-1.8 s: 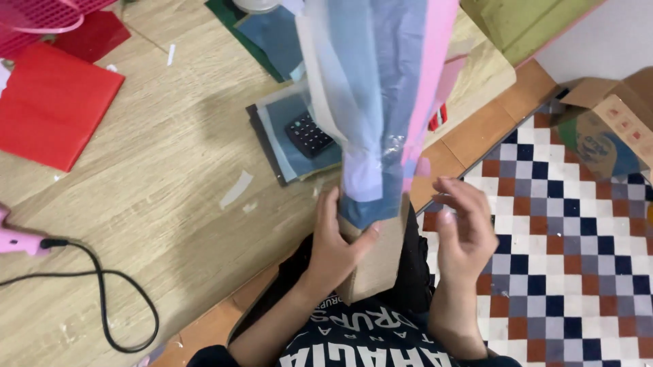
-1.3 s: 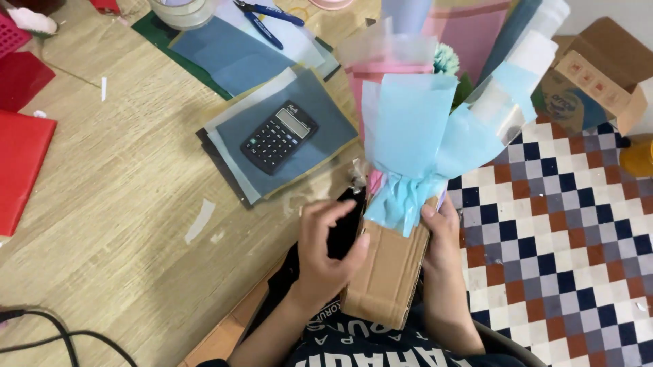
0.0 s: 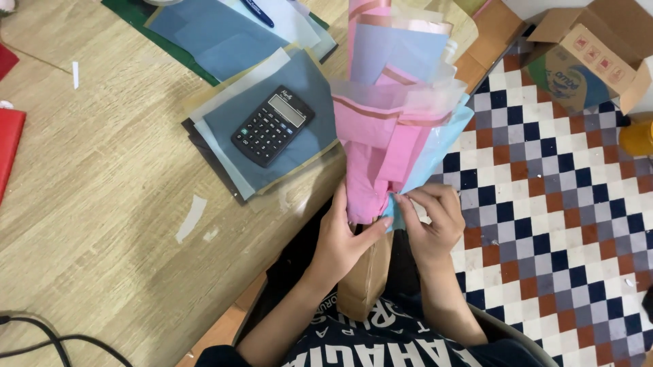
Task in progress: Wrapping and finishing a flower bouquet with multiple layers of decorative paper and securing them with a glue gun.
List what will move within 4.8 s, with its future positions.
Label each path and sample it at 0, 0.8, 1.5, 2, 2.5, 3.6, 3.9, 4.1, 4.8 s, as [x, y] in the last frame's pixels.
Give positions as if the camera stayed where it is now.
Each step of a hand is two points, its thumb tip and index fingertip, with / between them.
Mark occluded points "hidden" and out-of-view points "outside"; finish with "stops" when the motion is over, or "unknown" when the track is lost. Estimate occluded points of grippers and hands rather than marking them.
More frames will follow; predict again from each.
flower bouquet on a cardboard base: [375, 163] [414, 154] [406, 154] [395, 155] [396, 153] [400, 143] [400, 143] [359, 141] [331, 163]
pink wrapping paper with gold stripe: [411, 143] [507, 130] [499, 126] [472, 126] hidden hidden hidden [422, 139] [450, 141]
light blue wrapping sheet: [439, 148] hidden hidden hidden hidden hidden hidden [458, 125] [409, 229]
strip of clear tape: hidden hidden hidden [395, 197] [410, 180] [466, 182] [478, 187] [448, 208] [484, 193]
left hand: [395, 222]/[356, 167] [405, 237]/[361, 165] [400, 237]/[347, 173] [392, 233]/[343, 172] [392, 227]/[345, 169] [382, 207]/[350, 167] [405, 222]/[355, 161] [415, 232]/[334, 165] [342, 207]/[342, 167]
right hand: [398, 188]/[402, 189] [429, 196]/[432, 191] [413, 194]/[423, 186] [410, 185]/[410, 183] [412, 176]/[413, 179] [480, 181]/[469, 185] [483, 197]/[473, 194] [454, 212]/[446, 208] [517, 188]/[511, 181]

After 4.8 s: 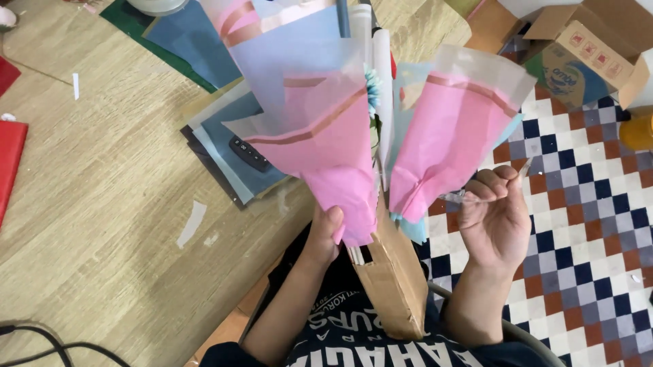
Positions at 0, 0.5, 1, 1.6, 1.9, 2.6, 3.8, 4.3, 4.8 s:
flower bouquet on a cardboard base: [332, 163] [347, 150] [349, 150] [333, 166] [330, 171] [102, 188] [107, 187] stops
pink wrapping paper with gold stripe: [449, 138] [421, 129] [444, 121] [472, 115] [482, 112] [541, 114] [319, 176] [309, 161] [292, 189]
light blue wrapping sheet: [411, 226] [398, 206] [394, 209] [421, 172] [425, 162] [478, 127] [363, 156] [356, 156] [337, 166]
clear wrapping sheet with blue border: [410, 92] hidden hidden [429, 115] [434, 100] [485, 73] [339, 107] [339, 100] [355, 116]
strip of clear tape: [485, 189] hidden hidden hidden hidden hidden hidden [368, 211] [402, 189]
left hand: [344, 206]/[342, 167] [366, 216]/[316, 156] [369, 232]/[325, 166] [314, 226]/[320, 227] [298, 179]/[305, 182] [56, 241]/[94, 196] [368, 192]/[355, 170] [378, 197]/[366, 178] [354, 198]/[348, 175]
right hand: [518, 183]/[511, 176] [469, 208]/[413, 166] [399, 179]/[392, 171] [445, 174]/[428, 177] [461, 170]/[447, 168] [479, 157]/[485, 154] [379, 213]/[394, 184] [361, 230]/[361, 231] [405, 199]/[400, 199]

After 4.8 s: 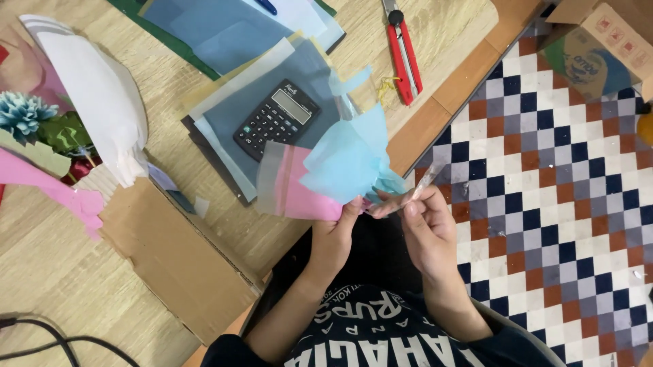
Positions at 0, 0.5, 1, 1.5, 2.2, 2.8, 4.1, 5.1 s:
pink wrapping paper with gold stripe: [294, 189] [294, 195] [306, 201] [277, 198] [260, 206] [287, 210] [283, 148] [251, 213]
light blue wrapping sheet: [342, 165] [335, 171] [327, 170] [281, 156] [258, 163] [341, 227] [284, 182] [244, 168]
clear wrapping sheet with blue border: [362, 112] [374, 122] [389, 124] [327, 102] [299, 100] [405, 153] [369, 151] [309, 112]
strip of clear tape: [410, 194] [416, 181] [406, 185] [370, 234] [353, 235] [388, 236] [384, 227] [366, 167]
left hand: [358, 200]/[352, 174] [351, 209]/[343, 178] [338, 195]/[331, 167] [297, 185]/[292, 162] [279, 179]/[273, 174] [343, 193]/[321, 176] [349, 203]/[333, 187] [301, 194]/[268, 176]
right hand: [413, 205]/[407, 204] [420, 194]/[413, 192] [416, 193]/[412, 190] [380, 263]/[368, 260] [378, 266]/[367, 253] [396, 209]/[398, 204] [400, 223]/[394, 220] [380, 177]/[379, 172]

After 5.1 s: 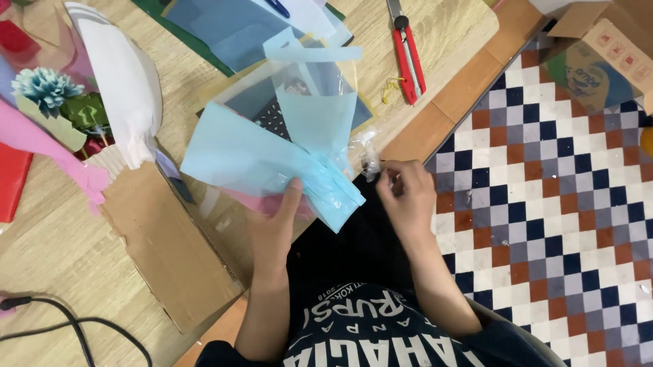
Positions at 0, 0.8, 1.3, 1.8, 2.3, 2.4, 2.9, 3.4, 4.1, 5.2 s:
pink wrapping paper with gold stripe: [260, 202] [313, 209] [261, 155] [170, 175] [134, 162] [159, 160] [183, 150] [176, 151] stops
light blue wrapping sheet: [255, 158] [305, 171] [533, 102] [364, 55] [415, 59] [428, 61] [416, 118] [371, 151] [397, 176] [377, 105]
clear wrapping sheet with blue border: [318, 107] [394, 121] [326, 97] [147, 94] [201, 113] [215, 136] [233, 148] stops
black calculator: [276, 116] [276, 116] [276, 116] [276, 116] [276, 116] [276, 116] [276, 116] [276, 116] [276, 116] [281, 101]
left hand: [309, 184]/[277, 168] [352, 188]/[345, 183] [312, 182]/[296, 176] [214, 191]/[190, 167] [174, 189]/[164, 172] [176, 200]/[144, 179] [174, 185]/[149, 168] [357, 195]/[307, 148] [359, 185]/[348, 174] [299, 124]/[256, 84]
right hand: [385, 173]/[384, 168] [362, 211]/[385, 178] [461, 181]/[459, 171] [400, 108]/[397, 89] [486, 142]/[436, 110] [435, 152]/[449, 115] [456, 167]/[444, 161] [402, 206]/[401, 203] [400, 179]/[406, 189] [387, 137]/[390, 127]

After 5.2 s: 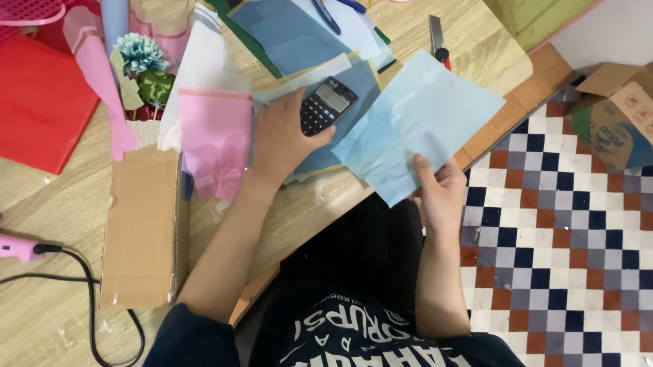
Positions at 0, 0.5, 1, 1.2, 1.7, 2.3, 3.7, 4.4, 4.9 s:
pink wrapping paper with gold stripe: [216, 136] [216, 136] [216, 136] [216, 136] [233, 149] [205, 154] [352, 213] [357, 223] [356, 222]
light blue wrapping sheet: [418, 122] [376, 111] stops
clear wrapping sheet with blue border: [255, 117] [255, 117] [255, 117] [255, 117] [255, 117] [251, 166] [351, 166] [367, 177] [368, 183]
black calculator: [324, 107] [339, 121] [336, 114] stops
strip of clear tape: hidden hidden hidden hidden hidden hidden [392, 243] [408, 227] [433, 255]
left hand: [336, 132]/[303, 89] [341, 146]/[325, 101] [237, 143]/[183, 122] [217, 165]/[151, 148] [222, 162]/[174, 139] [276, 179]/[277, 153] [342, 162]/[335, 169] [342, 164]/[336, 169] [336, 163]/[333, 168]
right hand: [418, 155]/[422, 147] [344, 158]/[366, 134] [388, 206]/[404, 166] [348, 183]/[340, 159] [287, 180]/[275, 160] [303, 183]/[297, 178] [400, 198]/[396, 193] [434, 233]/[430, 231] [495, 266]/[495, 263]

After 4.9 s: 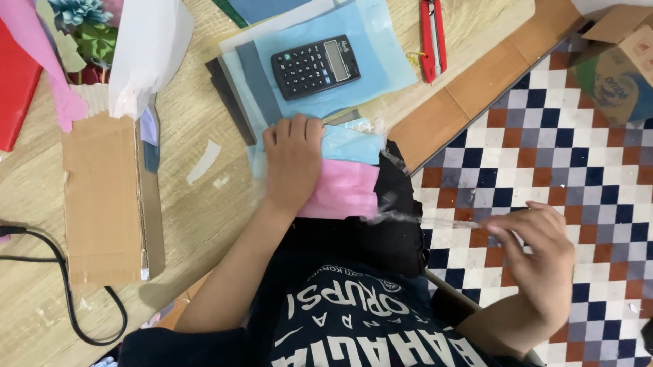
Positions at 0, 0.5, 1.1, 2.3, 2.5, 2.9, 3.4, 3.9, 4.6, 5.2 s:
pink wrapping paper with gold stripe: [342, 190] [340, 200] [304, 213] [288, 177] [289, 175] [292, 176] [291, 176] [307, 189] [393, 170] [386, 199]
clear wrapping sheet with blue border: [345, 145] [346, 152] [323, 155] [299, 127] [298, 125] [303, 127] [305, 130] [312, 135] [423, 111] [409, 147]
strip of clear tape: [423, 220] [529, 222] [412, 167] [383, 142] [383, 143] [394, 135] [393, 131] [386, 131] hidden hidden
left hand: [318, 127]/[315, 132] [361, 176]/[321, 135] [318, 171]/[296, 144] [296, 141]/[275, 123] [291, 135]/[276, 120] [297, 137]/[279, 123] [297, 134]/[282, 127] [315, 150]/[299, 153] [384, 219]/[286, 107] [389, 202]/[364, 153]
right hand: [488, 229]/[488, 226] [613, 210]/[607, 212] [461, 123]/[495, 109] [378, 144]/[387, 132] [400, 157]/[390, 128] [408, 123]/[431, 114] [405, 122]/[423, 106] [422, 182]/[412, 150] [403, 190]/[410, 160] [400, 190]/[406, 180]

